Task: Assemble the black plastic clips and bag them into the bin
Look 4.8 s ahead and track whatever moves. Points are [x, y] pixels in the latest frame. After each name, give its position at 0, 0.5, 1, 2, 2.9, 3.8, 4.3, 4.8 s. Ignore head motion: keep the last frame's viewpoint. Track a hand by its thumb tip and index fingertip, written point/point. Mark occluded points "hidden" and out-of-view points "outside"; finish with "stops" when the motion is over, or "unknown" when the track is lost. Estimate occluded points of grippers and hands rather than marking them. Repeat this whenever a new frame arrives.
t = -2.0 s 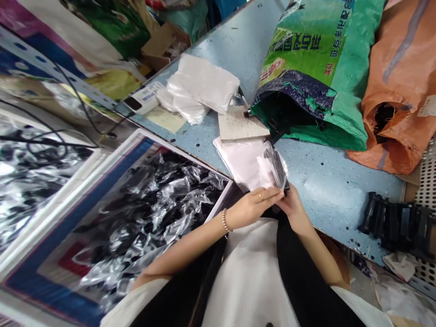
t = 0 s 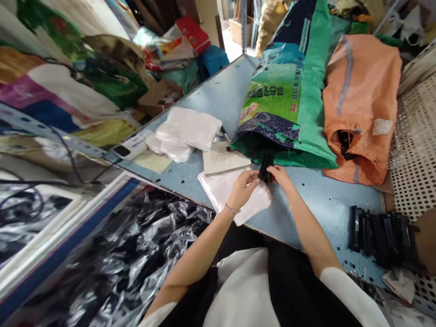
black plastic clip: [266, 169] [296, 201] [300, 202] [284, 211] [287, 216] [280, 204] [304, 219] [304, 219]
left hand: [261, 179]/[260, 171] [299, 200]/[290, 183] [297, 210]/[290, 185] [287, 210]/[281, 190] [289, 210]/[283, 191] [280, 193]/[282, 193] [285, 192]/[284, 180] [273, 173]/[267, 164]
right hand: [263, 167]/[266, 175] [301, 193]/[301, 193] [303, 193]/[296, 209] [291, 201]/[291, 207] [292, 198]/[290, 212] [280, 214]/[281, 219] [288, 148]/[285, 143] [278, 182]/[277, 180]

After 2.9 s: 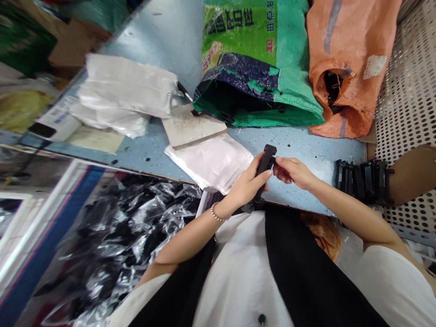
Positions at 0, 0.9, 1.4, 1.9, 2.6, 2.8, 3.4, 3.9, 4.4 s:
black plastic clip: [264, 173] [258, 163] [284, 174] stops
black plastic clip: hidden hidden hidden [246, 128] [253, 147] [264, 164] [292, 166] stops
black plastic clip: hidden hidden hidden hidden hidden hidden hidden [264, 152] [251, 154]
left hand: [271, 170]/[265, 153] [263, 156]/[266, 156] [271, 155]/[268, 143] [252, 134]/[245, 126] [253, 144]/[256, 141] [264, 164]/[266, 153] [271, 159]/[274, 146] [270, 146]/[267, 138] [258, 145]/[256, 139]
right hand: [274, 157]/[274, 173] [265, 177]/[267, 182] [269, 104]/[265, 99] [259, 144]/[259, 142] [260, 172]/[265, 178] [276, 123]/[276, 129] [290, 117]/[296, 113] [281, 152]/[275, 152] [263, 169]/[264, 169]

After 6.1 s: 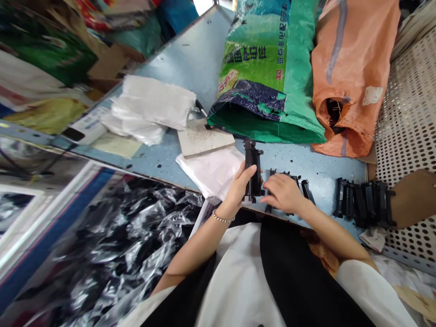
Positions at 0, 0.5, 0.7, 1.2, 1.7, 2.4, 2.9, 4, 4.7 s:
black plastic clip: [253, 171] [256, 182] [261, 183] [266, 184] stops
black plastic clip: hidden hidden hidden [289, 147] [269, 186] [256, 186] [237, 173] [249, 195] [233, 180]
small clear plastic bag: hidden hidden hidden hidden hidden hidden [207, 174] [226, 175] [233, 175]
left hand: [258, 166]/[260, 167] [256, 172]/[259, 178] [261, 179]/[262, 174] [269, 173]/[268, 163] [272, 179]/[267, 165] [253, 169]/[255, 167] [224, 170]/[229, 161] [224, 178]/[223, 181] [228, 206]/[242, 191]
right hand: [259, 194]/[262, 189] [256, 208]/[264, 199] [278, 137]/[277, 140] [294, 149]/[282, 154] [277, 178]/[278, 172] [256, 220]/[264, 210] [242, 200]/[245, 181] [265, 202]/[252, 209] [250, 188]/[245, 195]

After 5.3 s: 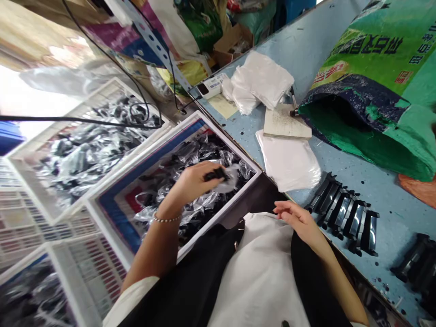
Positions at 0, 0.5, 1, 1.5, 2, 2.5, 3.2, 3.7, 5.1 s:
black plastic clip: [339, 212] [339, 212] [339, 212] [339, 212] [339, 212] [339, 212] [339, 212] [339, 201] [292, 180]
black plastic clip: [323, 197] [324, 194] [321, 192] [279, 182] [301, 180] [300, 178] [233, 181] hidden hidden
small clear plastic bag: [291, 163] [291, 163] [292, 166] [297, 163] [294, 164] [298, 163] [242, 182] hidden hidden
small clear plastic bag: hidden hidden hidden hidden hidden hidden [293, 165] [299, 164] [305, 179]
left hand: [222, 179]/[225, 172] [273, 176]/[275, 172] [285, 162]/[280, 159] [293, 158]/[285, 153] [285, 156]/[288, 156] [282, 161]/[296, 146] [243, 185]/[248, 180] [288, 173]/[288, 170] [277, 205]/[292, 200]
right hand: [279, 213]/[273, 204] [305, 205]/[312, 196] [338, 205]/[343, 190] [284, 190]/[285, 180] [312, 186]/[303, 191] [313, 181]/[296, 184] [295, 203]/[288, 194] [326, 213]/[345, 200] [279, 225]/[277, 195]

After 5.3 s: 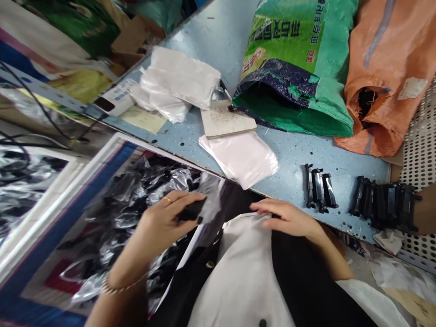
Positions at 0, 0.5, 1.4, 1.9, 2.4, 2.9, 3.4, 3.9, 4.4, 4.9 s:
black plastic clip: [328, 191] [328, 191] [328, 191] [328, 191] [328, 191] [325, 188] [324, 186] [262, 158] [278, 189] [236, 178]
black plastic clip: [313, 187] [310, 184] [260, 170] [253, 155] [176, 191] hidden hidden hidden hidden hidden
small clear plastic bag: [245, 158] [245, 158] [245, 157] [255, 155] [184, 188] hidden hidden hidden hidden hidden
small clear plastic bag: hidden hidden hidden hidden [244, 157] [244, 157] [246, 155] [245, 158] [254, 156] [242, 173]
left hand: [198, 212]/[206, 198] [236, 174]/[238, 171] [235, 155]/[242, 154] [252, 182]/[268, 169] [193, 190]/[197, 183] [203, 174]/[205, 176] [260, 174]/[258, 171] [254, 164]/[247, 167] [253, 172]/[266, 158] [252, 205]/[259, 194]
right hand: [263, 220]/[252, 203] [305, 195]/[318, 180] [270, 175]/[263, 176] [263, 167]/[261, 170] [270, 193]/[262, 186] [316, 190]/[328, 181] [318, 194]/[322, 191] [273, 168]/[268, 170] [290, 192]/[274, 199] [254, 209]/[246, 196]

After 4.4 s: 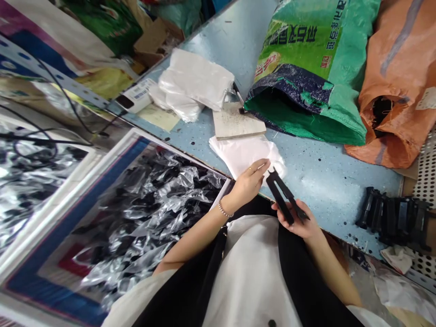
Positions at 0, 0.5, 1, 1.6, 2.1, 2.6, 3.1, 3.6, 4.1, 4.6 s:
black plastic clip: [285, 196] [243, 184] [209, 185] hidden hidden hidden hidden hidden hidden hidden
black plastic clip: hidden hidden hidden hidden hidden [311, 179] [322, 203] [310, 202] [301, 186] [303, 195]
black plastic clip: hidden hidden hidden hidden hidden [308, 142] [316, 149] [316, 155] [316, 155] [312, 151]
small clear plastic bag: [262, 160] [249, 178] [212, 184] hidden hidden hidden hidden hidden hidden hidden
left hand: [260, 176]/[273, 163] [257, 210]/[265, 199] [218, 187]/[220, 183] unknown
right hand: [296, 199]/[278, 205] [259, 214]/[251, 200] [276, 197]/[271, 194] unknown

